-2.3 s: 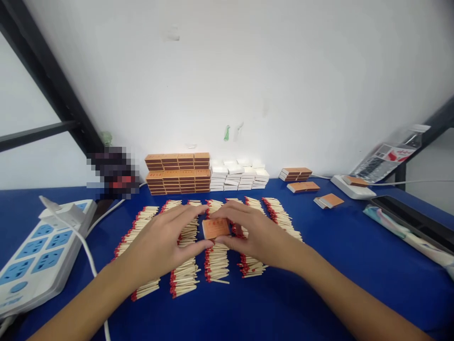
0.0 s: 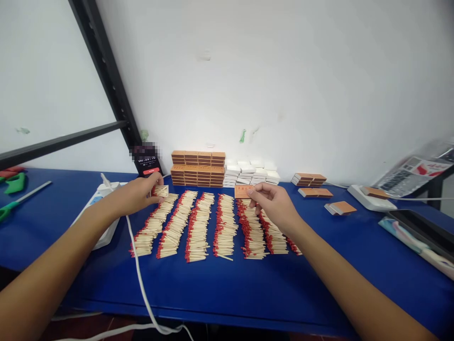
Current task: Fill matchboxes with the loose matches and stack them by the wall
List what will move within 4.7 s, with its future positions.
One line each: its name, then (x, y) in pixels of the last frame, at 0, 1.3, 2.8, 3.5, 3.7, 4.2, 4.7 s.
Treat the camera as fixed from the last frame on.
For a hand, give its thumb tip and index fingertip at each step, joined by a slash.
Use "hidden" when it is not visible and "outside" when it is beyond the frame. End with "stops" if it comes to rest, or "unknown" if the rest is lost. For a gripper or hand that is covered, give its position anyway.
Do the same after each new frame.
orange matchbox sleeve: (244, 191) (243, 192) (237, 172) (213, 169) stops
white matchbox tray: (160, 191) (175, 193) (172, 184) (170, 186) (169, 187) (170, 186) (168, 191)
bunch of red-tipped matches: (161, 189) hidden (171, 183) (170, 186) (169, 186) (170, 185) (167, 192)
left hand: (165, 199)/(159, 190) (177, 195)/(181, 194) (174, 187)/(177, 180) (173, 185)/(175, 183) (172, 184)/(175, 183) (171, 181)/(174, 183) (168, 189)/(172, 185)
right hand: (245, 189)/(252, 198) (245, 189)/(251, 198) (237, 168)/(244, 177) (212, 173)/(213, 166) (213, 171)/(215, 171) (208, 170)/(210, 171) (173, 190)/(174, 193)

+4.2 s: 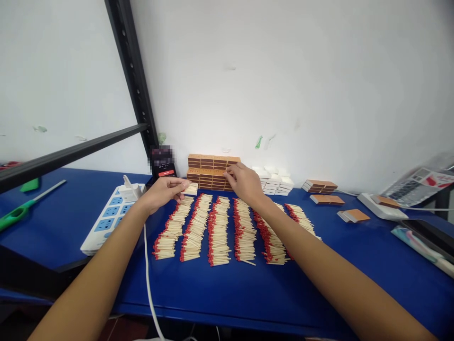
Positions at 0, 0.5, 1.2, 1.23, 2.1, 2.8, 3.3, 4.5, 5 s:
white matchbox tray: (190, 189) (187, 193) (184, 197) (184, 197) (184, 196) (184, 196) (184, 196) (199, 177) (200, 177)
bunch of red-tipped matches: (191, 188) (186, 195) (184, 202) stops
left hand: (193, 184)/(192, 185) (190, 192)/(190, 187) (185, 207)/(186, 192) (185, 208)/(186, 192) (184, 212)/(183, 195) (184, 211)/(184, 200) (186, 206)/(182, 204) (189, 214)/(187, 209) (190, 214)/(185, 211)
right hand: (226, 174)/(226, 174) (191, 192)/(192, 195) (189, 198)/(190, 200) (189, 198)/(190, 201) (189, 198)/(188, 200) (190, 199)/(189, 200) (191, 199)/(193, 200) (205, 179)/(204, 183) (204, 179)/(204, 183)

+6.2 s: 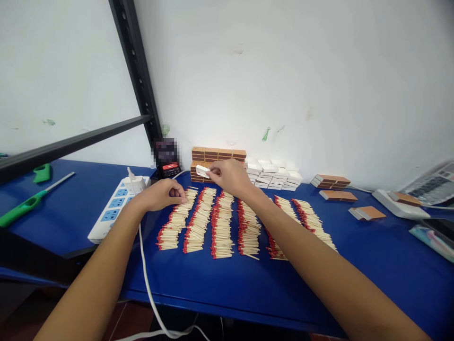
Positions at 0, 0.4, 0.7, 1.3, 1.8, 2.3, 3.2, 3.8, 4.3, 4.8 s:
white matchbox tray: (203, 170) (197, 177) (186, 190) (188, 185) (193, 172) (188, 175) (292, 161) stops
orange matchbox sleeve: (330, 195) (330, 195) (330, 195) (330, 195) (330, 195) (330, 195) (330, 195) (330, 195) (309, 200) (282, 206)
left hand: (189, 201)/(185, 202) (184, 184)/(182, 185) (176, 172)/(175, 170) (179, 172)/(175, 177) (189, 168)/(186, 187) (187, 167)/(185, 189) (189, 168)/(189, 186) (190, 169)/(189, 187) (178, 166)/(171, 180) (188, 173)/(181, 182)
right hand: (208, 172)/(209, 177) (202, 178)/(202, 180) (192, 192)/(195, 195) (194, 188)/(193, 189) (201, 168)/(199, 167) (191, 182)/(195, 186) (299, 160)/(296, 163) (308, 159)/(306, 161) unknown

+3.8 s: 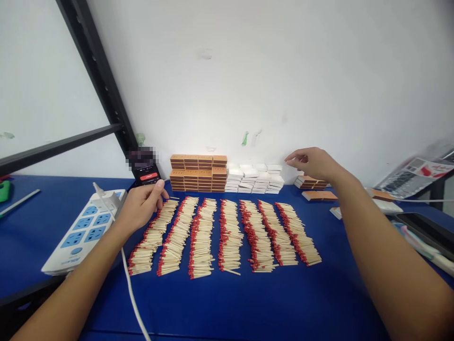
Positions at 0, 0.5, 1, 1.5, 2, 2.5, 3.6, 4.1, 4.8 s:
orange matchbox sleeve: (312, 195) (291, 203) (261, 214) (217, 231) (214, 226) (213, 222) (291, 169) (201, 171) (204, 170)
white matchbox tray: hidden hidden hidden hidden hidden (197, 226) (196, 209) (194, 207) (197, 212)
bunch of red-tipped matches: hidden hidden hidden hidden hidden (198, 226) (197, 207) (194, 206) (197, 211)
left hand: (165, 182)/(166, 200) (153, 180)/(147, 195) (164, 186)/(157, 196) (214, 242)/(216, 222) (211, 236)/(213, 217) (214, 236)/(212, 216) (198, 218)/(195, 203) (196, 217)/(192, 202) (198, 220)/(195, 205)

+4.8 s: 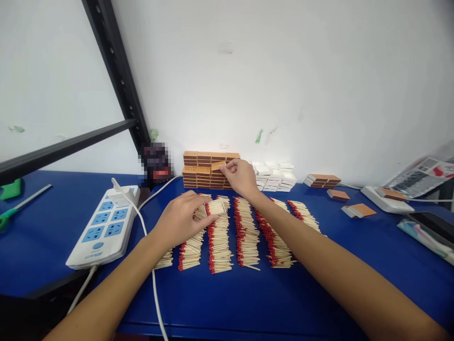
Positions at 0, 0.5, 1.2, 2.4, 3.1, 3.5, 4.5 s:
white matchbox tray: (215, 207) (214, 208) (215, 208) (225, 207) (251, 208) stops
bunch of red-tipped matches: (215, 207) (214, 207) (215, 207) (225, 207) (251, 209) (249, 214) (249, 214)
left hand: (217, 215)/(213, 201) (215, 216)/(212, 202) (217, 217)/(212, 203) (228, 218)/(225, 202) (253, 233)/(252, 201) (242, 218)/(242, 205) (241, 218)/(241, 206)
right hand: (221, 166)/(225, 171) (222, 163)/(227, 172) (210, 171)/(210, 168) (233, 207)/(227, 205) (253, 207)/(254, 211) (253, 208)/(253, 212) (255, 210)/(254, 211)

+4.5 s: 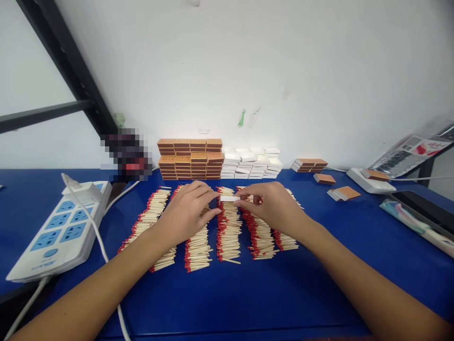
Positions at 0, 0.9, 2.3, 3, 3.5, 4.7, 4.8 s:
white matchbox tray: (229, 198) (229, 199) (223, 199) (279, 158) (274, 158) stops
left hand: (220, 211)/(221, 198) (219, 210)/(221, 199) (228, 212)/(225, 189) (221, 206)/(219, 186) (221, 207)/(221, 190) stops
right hand: (235, 201)/(235, 203) (235, 201)/(236, 202) (231, 204)/(230, 200) (289, 159)/(285, 163) (281, 161)/(279, 162) stops

